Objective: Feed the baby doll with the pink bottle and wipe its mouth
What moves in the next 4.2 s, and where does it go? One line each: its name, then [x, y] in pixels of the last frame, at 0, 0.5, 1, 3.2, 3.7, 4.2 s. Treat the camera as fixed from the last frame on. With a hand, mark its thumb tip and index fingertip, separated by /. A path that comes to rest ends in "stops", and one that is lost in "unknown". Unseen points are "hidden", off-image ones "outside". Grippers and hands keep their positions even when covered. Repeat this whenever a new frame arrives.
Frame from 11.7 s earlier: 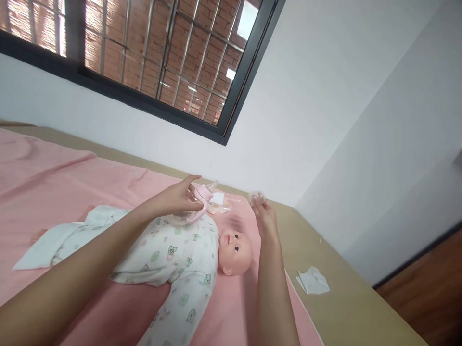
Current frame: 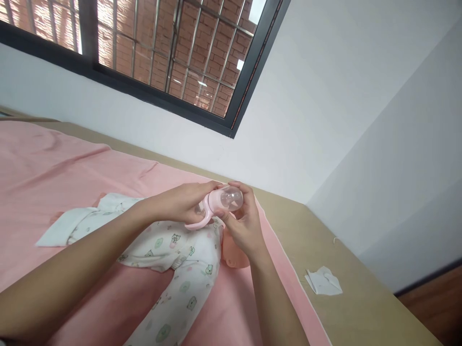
pink baby bottle with handles: [207, 206] [203, 207] [201, 207] [158, 183] stops
clear bottle cap: [232, 199] [228, 201] [230, 201] [160, 170] stops
left hand: [208, 214]/[224, 191] [204, 216]/[220, 194] [205, 218]/[225, 196] [165, 186]/[157, 177] [162, 184]/[151, 172] [162, 184]/[152, 173]
right hand: [215, 209]/[228, 184] [214, 213]/[225, 188] [217, 210]/[229, 189] [255, 216]/[264, 214] stops

